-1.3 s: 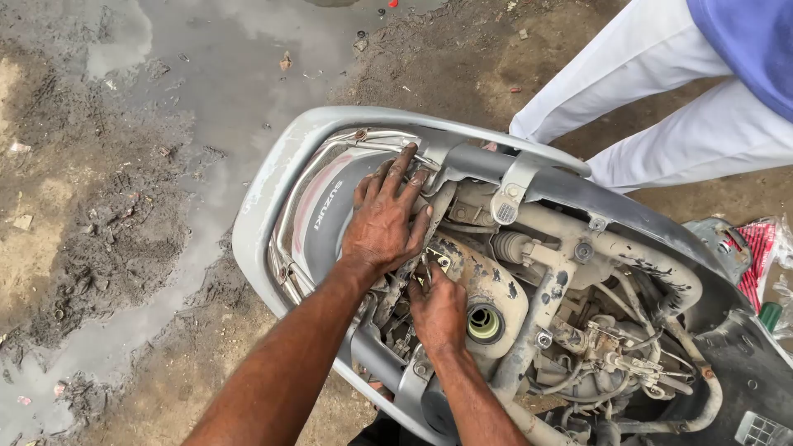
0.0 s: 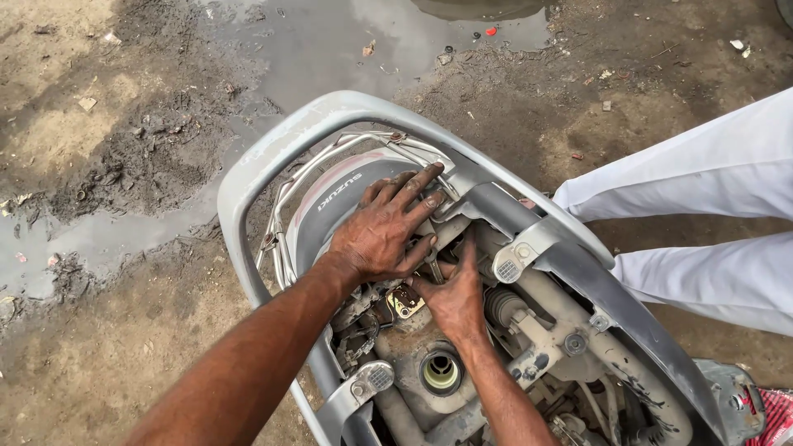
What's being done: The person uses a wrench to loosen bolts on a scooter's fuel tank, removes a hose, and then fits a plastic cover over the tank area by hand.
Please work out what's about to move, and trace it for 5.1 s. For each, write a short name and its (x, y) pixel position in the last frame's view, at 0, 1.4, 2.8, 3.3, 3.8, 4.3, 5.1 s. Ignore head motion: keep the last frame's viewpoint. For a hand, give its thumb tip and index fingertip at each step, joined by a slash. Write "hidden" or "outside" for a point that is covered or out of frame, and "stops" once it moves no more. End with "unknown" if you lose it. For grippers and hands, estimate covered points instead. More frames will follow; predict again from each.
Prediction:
silver open-ended wrench: (435, 268) (431, 292) (378, 334) (357, 372) (443, 299) (432, 296) (433, 312)
right hand: (407, 278)/(470, 227) (438, 298)/(441, 287) (373, 323)/(358, 344) (361, 407)/(348, 415) (461, 305)/(465, 307) (441, 296)/(449, 302) (444, 312)/(439, 320)

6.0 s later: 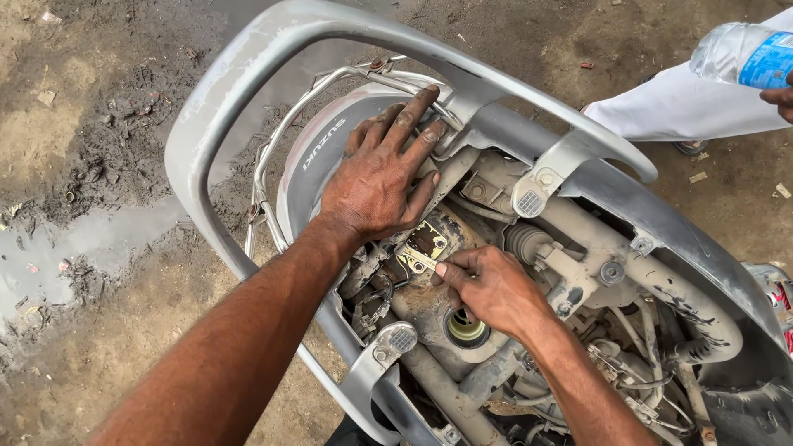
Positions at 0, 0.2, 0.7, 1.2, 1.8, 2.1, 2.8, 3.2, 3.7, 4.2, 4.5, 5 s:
silver open-ended wrench: (432, 265) (422, 278) (431, 315) (443, 257) (445, 264) (431, 269) (366, 309) (444, 295) (427, 277) (423, 277) (408, 285) (419, 323)
right hand: (439, 274)/(440, 285) (426, 288)/(420, 314) (442, 336)/(431, 325) (449, 254)/(453, 256) (450, 262)/(453, 266) (439, 276)/(440, 282) (357, 321)/(354, 353) (459, 308)/(454, 308) (434, 283)/(433, 297) (429, 285)/(429, 301) (411, 313)/(409, 329) (420, 346)/(410, 354)

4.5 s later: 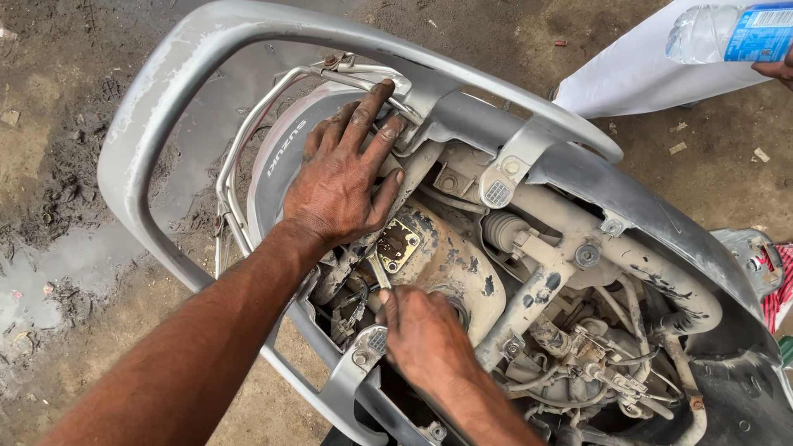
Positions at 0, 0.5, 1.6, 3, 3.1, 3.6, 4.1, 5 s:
silver open-ended wrench: (383, 280) (396, 317) (399, 273) (406, 276) (402, 274) (395, 274) (399, 273) (393, 276)
right hand: (386, 308)/(386, 324) (397, 341)/(389, 349) (408, 281)/(415, 289) (415, 287)/(415, 299) (411, 278)/(411, 289) (400, 289)/(402, 302) (405, 280)/(405, 305) (400, 286)/(398, 323)

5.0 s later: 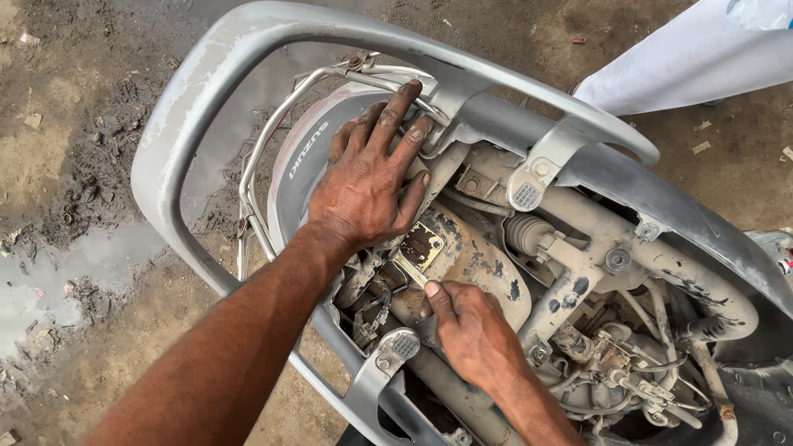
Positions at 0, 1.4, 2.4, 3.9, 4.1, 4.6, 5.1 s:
silver open-ended wrench: (420, 279) (430, 266) (451, 292) (437, 288) (428, 269) stops
right hand: (428, 289)/(424, 326) (442, 270)/(434, 265) (467, 303)/(461, 308) (448, 300)/(443, 293) (438, 273)/(437, 273) (435, 271)/(440, 300) (440, 268)/(443, 298)

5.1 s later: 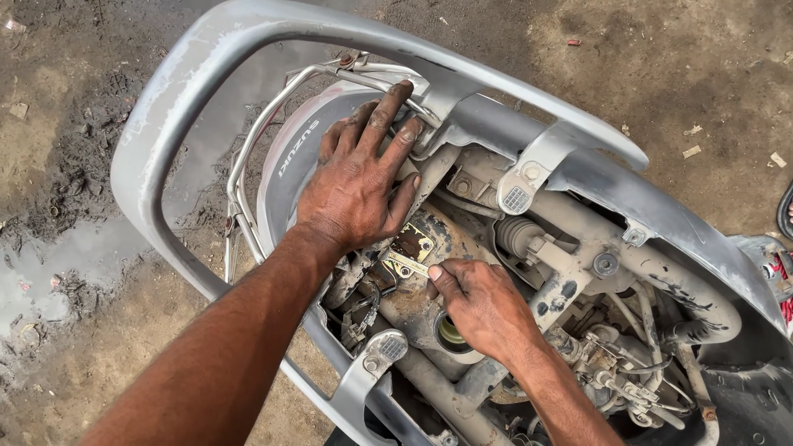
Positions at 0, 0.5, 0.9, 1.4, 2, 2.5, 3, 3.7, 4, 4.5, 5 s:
silver open-ended wrench: (420, 269) (402, 285) (389, 294) (388, 294) (454, 289) (483, 235) (441, 228) (371, 291) (448, 267) (438, 248) (373, 274)
right hand: (433, 269)/(436, 299) (417, 313)/(425, 304) (387, 313)/(395, 332) (384, 317)/(388, 339) (468, 305)/(465, 285) (507, 237)/(495, 238) (456, 224)/(451, 233) (359, 298)/(348, 328) (458, 282)/(451, 287) (446, 252)/(445, 269) (371, 283)/(376, 302)

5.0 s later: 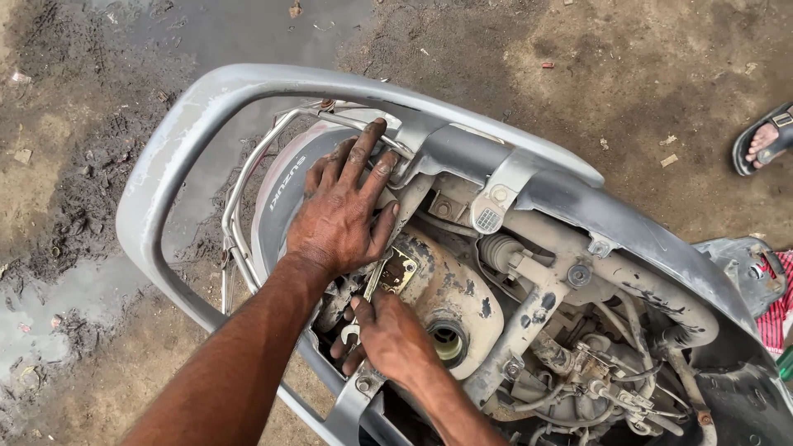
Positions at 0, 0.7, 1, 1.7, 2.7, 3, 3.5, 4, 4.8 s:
silver open-ended wrench: (367, 297) (421, 275) (392, 278) (421, 283) (410, 309) (407, 290) (409, 278) (406, 280) (394, 320)
right hand: (365, 306)/(371, 324) (428, 280)/(436, 304) (389, 293)/(381, 316) (430, 288)/(433, 303) (428, 318)/(399, 334) (411, 305)/(421, 334) (409, 292)/(412, 317) (408, 290)/(419, 313) (391, 345)/(382, 341)

